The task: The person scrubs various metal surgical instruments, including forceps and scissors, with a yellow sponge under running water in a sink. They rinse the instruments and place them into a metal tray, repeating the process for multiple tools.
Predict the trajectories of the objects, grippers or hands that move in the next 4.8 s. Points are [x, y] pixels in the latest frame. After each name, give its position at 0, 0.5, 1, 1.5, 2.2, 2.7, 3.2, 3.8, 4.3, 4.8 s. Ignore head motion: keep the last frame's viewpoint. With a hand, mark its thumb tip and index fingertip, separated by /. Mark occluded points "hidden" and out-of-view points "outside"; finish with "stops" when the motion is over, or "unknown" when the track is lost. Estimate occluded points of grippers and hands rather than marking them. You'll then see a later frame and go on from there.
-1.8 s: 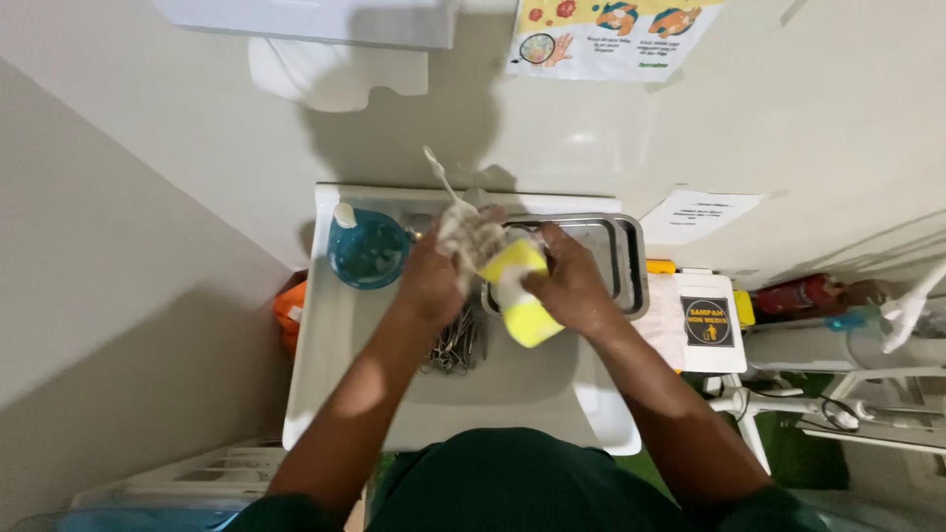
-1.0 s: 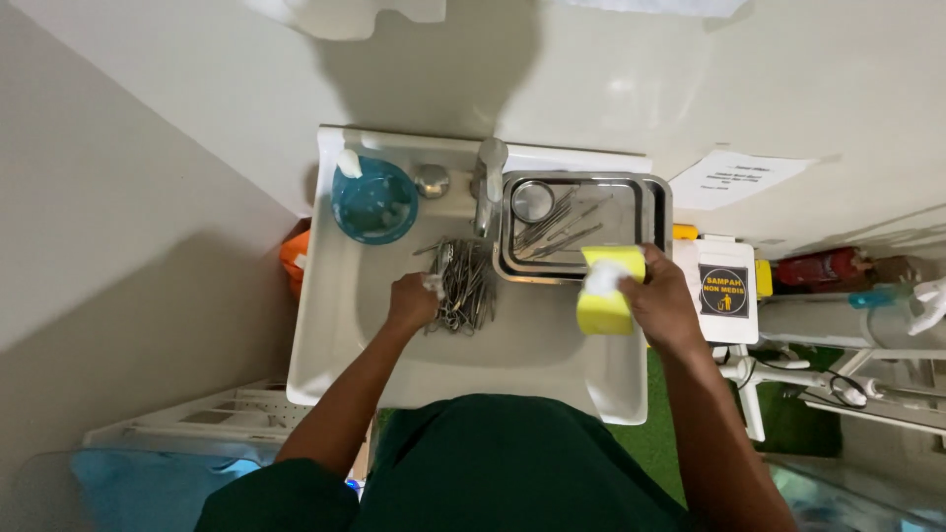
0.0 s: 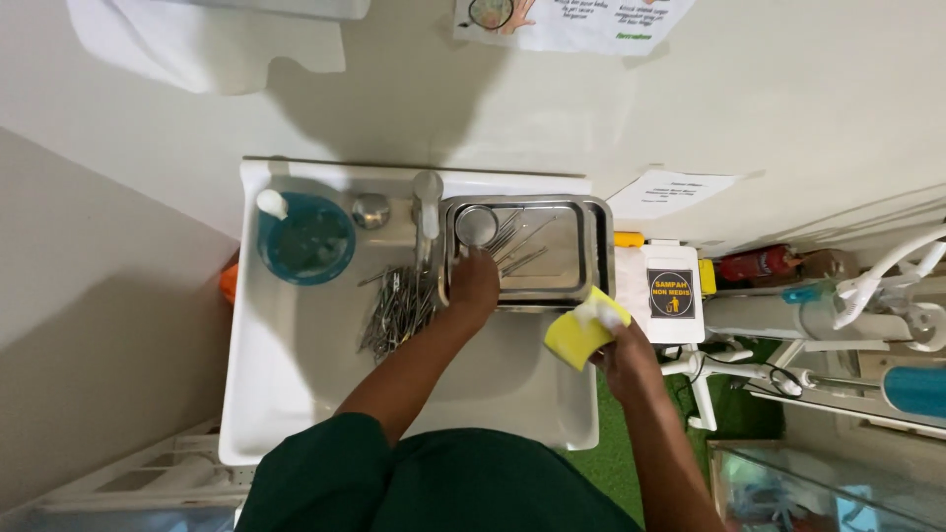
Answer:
yellow sponge: [585, 328] [579, 324] [579, 324] [580, 325] [574, 325] [569, 323] [572, 322] [560, 259] [457, 298] [451, 348]
thin metal instrument: hidden hidden hidden hidden hidden hidden hidden [495, 261] [387, 280] [362, 332]
left hand: [486, 262]/[479, 259] [488, 257]/[479, 238] [479, 243]/[484, 194] [478, 250]/[491, 215] [511, 264]/[515, 252] [518, 288]/[523, 263] [510, 270]/[512, 255] [478, 262]/[490, 248] [394, 291]/[384, 269] [371, 333]/[360, 328]
right hand: [610, 316]/[601, 307] [599, 312]/[593, 307] [599, 312]/[593, 310] [603, 315]/[595, 306] [594, 314]/[585, 306] [589, 310]/[580, 304] [592, 310]/[582, 304] [572, 264]/[577, 227] [464, 285]/[440, 264] [456, 347]/[435, 319]

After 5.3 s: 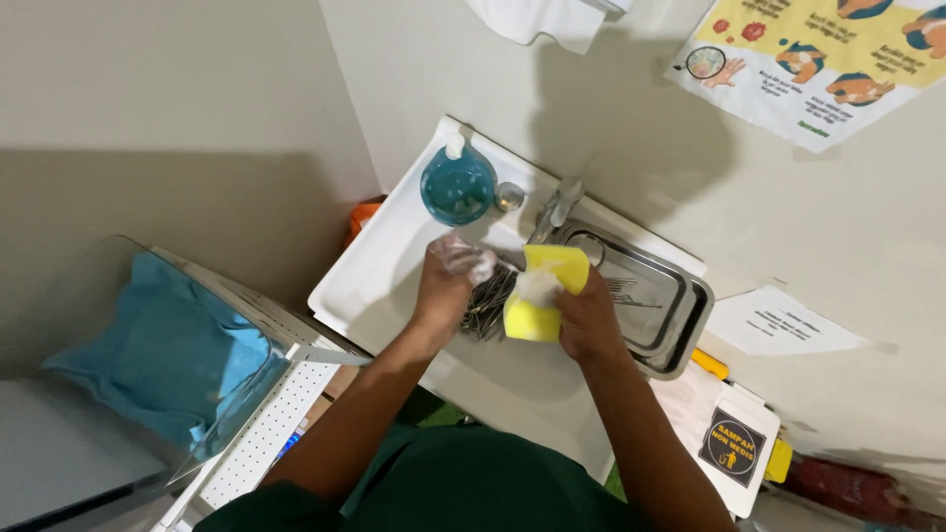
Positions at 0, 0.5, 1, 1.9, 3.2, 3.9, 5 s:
yellow sponge: [544, 293] [554, 274] [579, 277] [532, 257] [484, 254] [439, 275] [448, 271]
thin metal instrument: [491, 256] [504, 279] [512, 249] [491, 228] [467, 225] [425, 245] [435, 246]
chrome faucet lever: [568, 195] [568, 195] [568, 195] [568, 195] [579, 174] [577, 167] [577, 167]
left hand: [486, 259]/[470, 239] [508, 287]/[517, 271] [508, 262]/[526, 239] [508, 238]/[520, 226] [482, 237]/[482, 240] [443, 259]/[439, 262] [453, 256]/[450, 261]
right hand: [550, 287]/[546, 265] [565, 262]/[555, 248] [596, 271]/[583, 273] [545, 257]/[555, 247] [586, 206]/[569, 199] [506, 260]/[499, 264] [534, 261]/[525, 254]

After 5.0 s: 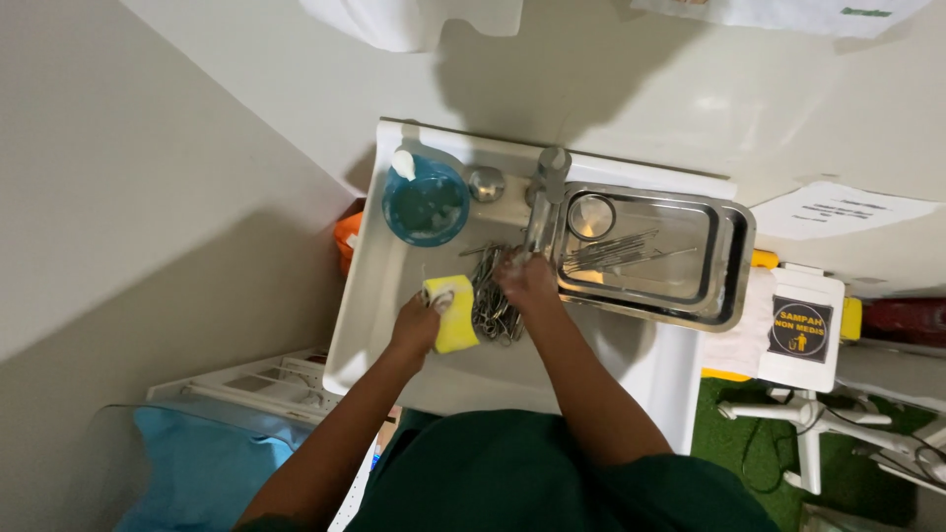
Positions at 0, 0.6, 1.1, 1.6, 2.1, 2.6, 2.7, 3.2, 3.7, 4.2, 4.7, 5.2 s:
yellow sponge: [451, 312] [522, 289] [554, 293] [568, 252] [575, 257] [595, 248] [578, 248] [537, 238] [564, 259] [562, 260] [568, 228] [543, 234]
thin metal instrument: [426, 291] [481, 285] [521, 280] [535, 278] [533, 268] [535, 267] [528, 265] [482, 250] [509, 253] [513, 257] [511, 252] [503, 254]
left hand: [449, 297]/[448, 297] [518, 271]/[526, 283] [525, 288]/[531, 276] [534, 287]/[547, 278] [529, 281]/[540, 264] [526, 280]/[539, 268] [520, 281]/[539, 264] [483, 257]/[489, 264] [501, 270]/[513, 255] [514, 267]/[527, 260] [513, 251]/[522, 223] [513, 243]/[525, 234]
right hand: [535, 248]/[523, 247] [533, 289]/[543, 281] [556, 309]/[566, 293] [570, 263]/[577, 257] [574, 248]/[579, 236] [588, 246]/[588, 218] [576, 239]/[575, 214] [537, 238]/[542, 228] [573, 250]/[551, 232] [574, 245]/[562, 225] [573, 240]/[590, 213] [555, 258]/[556, 244]

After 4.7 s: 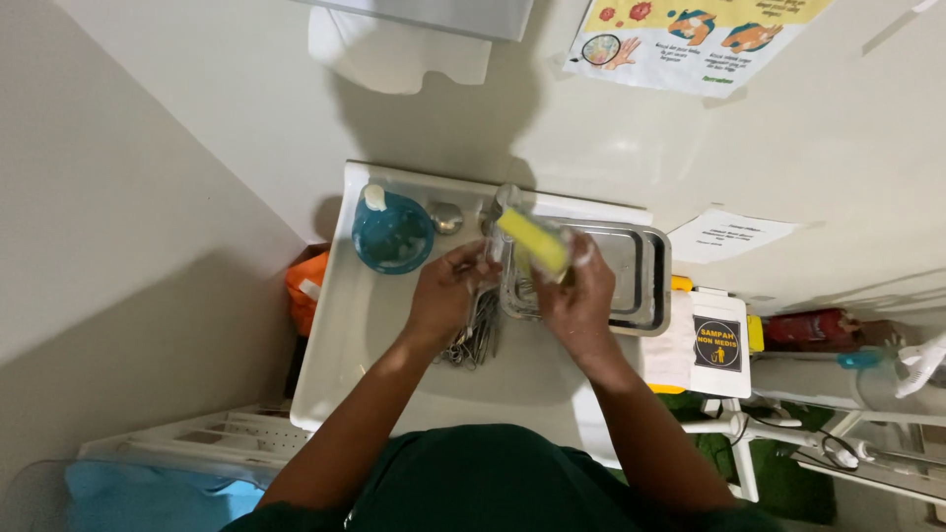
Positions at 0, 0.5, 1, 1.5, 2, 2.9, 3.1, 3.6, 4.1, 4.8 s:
yellow sponge: [532, 241] [512, 248] [502, 268] [547, 288] [518, 271] [520, 297] [543, 298] [528, 258] [588, 322] [631, 330]
thin metal instrument: [482, 269] [475, 270] [468, 238] [482, 234] [481, 237] [489, 254] [459, 241] [485, 305] hidden hidden
left hand: [484, 267]/[489, 243] [484, 260]/[493, 252] [465, 240]/[479, 226] [452, 212]/[460, 212] [478, 229]/[483, 214] [486, 243]/[503, 241] [462, 237]/[469, 219] [489, 318]/[497, 299] [407, 329]/[406, 320] [474, 308]/[474, 294]
right hand: [537, 251]/[550, 227] [523, 268]/[523, 255] [524, 282]/[509, 272] [566, 286]/[552, 256] [512, 277]/[511, 251] [514, 290]/[509, 282] [535, 292]/[532, 276] [528, 272]/[534, 238] [580, 319]/[594, 293] [629, 316]/[635, 311]

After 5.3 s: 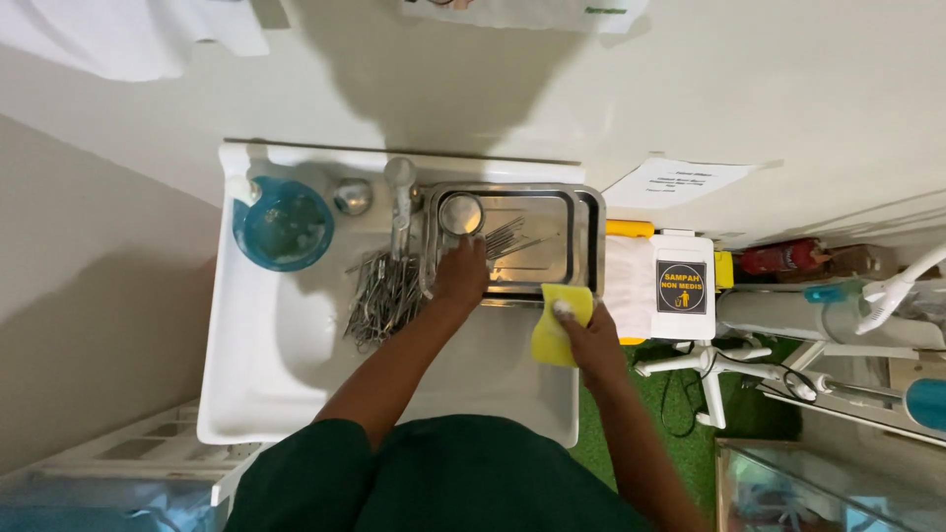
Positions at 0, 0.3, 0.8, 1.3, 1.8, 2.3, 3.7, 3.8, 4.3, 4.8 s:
yellow sponge: [562, 324] [556, 319] [550, 317] [510, 306] [449, 319] [438, 302] [455, 289] [450, 290] [485, 236] [481, 264]
thin metal instrument: hidden [499, 243] [500, 225] [473, 281] [423, 264] [413, 291] [399, 307] [397, 305] [423, 257] [426, 253]
left hand: [478, 266]/[476, 240] [476, 267]/[480, 246] [485, 245]/[480, 231] [469, 307]/[470, 292] [422, 269]/[437, 279] [411, 303]/[424, 296] [397, 324]/[413, 305] [401, 317]/[412, 299] [422, 272]/[435, 255] [419, 275]/[425, 258]
right hand: [559, 309]/[564, 300] [555, 306]/[559, 298] [550, 298]/[554, 290] [506, 282]/[531, 252] [450, 300]/[445, 280] [443, 299]/[453, 259] [450, 305]/[444, 287] [448, 301]/[444, 278] [475, 235]/[488, 211] [492, 253]/[487, 197]

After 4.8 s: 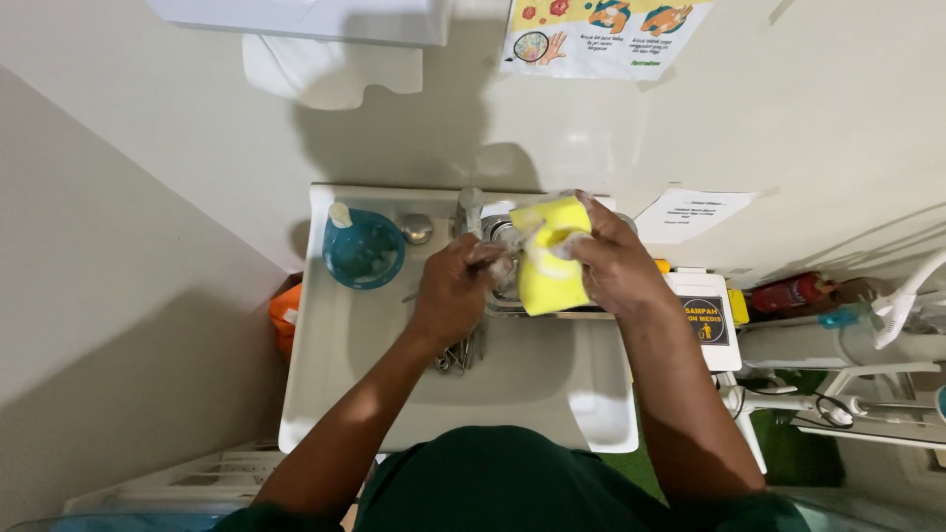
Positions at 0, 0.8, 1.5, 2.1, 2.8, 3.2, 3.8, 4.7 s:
yellow sponge: [551, 256] [541, 239] [573, 220] [538, 254] [590, 216] [492, 286] [513, 299] [536, 296]
thin metal instrument: [507, 248] [490, 250] [502, 248] [488, 260] [508, 244] [468, 203] [461, 201] [493, 210]
left hand: [502, 265]/[505, 254] [490, 265]/[496, 251] [488, 263]/[498, 246] [490, 262]/[499, 249] [500, 269]/[510, 253] [454, 198]/[489, 193] [451, 194]/[471, 182] [502, 228]/[505, 222]
right hand: [562, 244]/[554, 204] [537, 247]/[542, 219] [554, 226]/[569, 201] [538, 243]/[544, 220] [585, 210]/[598, 185] [498, 276]/[503, 254] [518, 313]/[509, 296] [535, 305]/[521, 285]

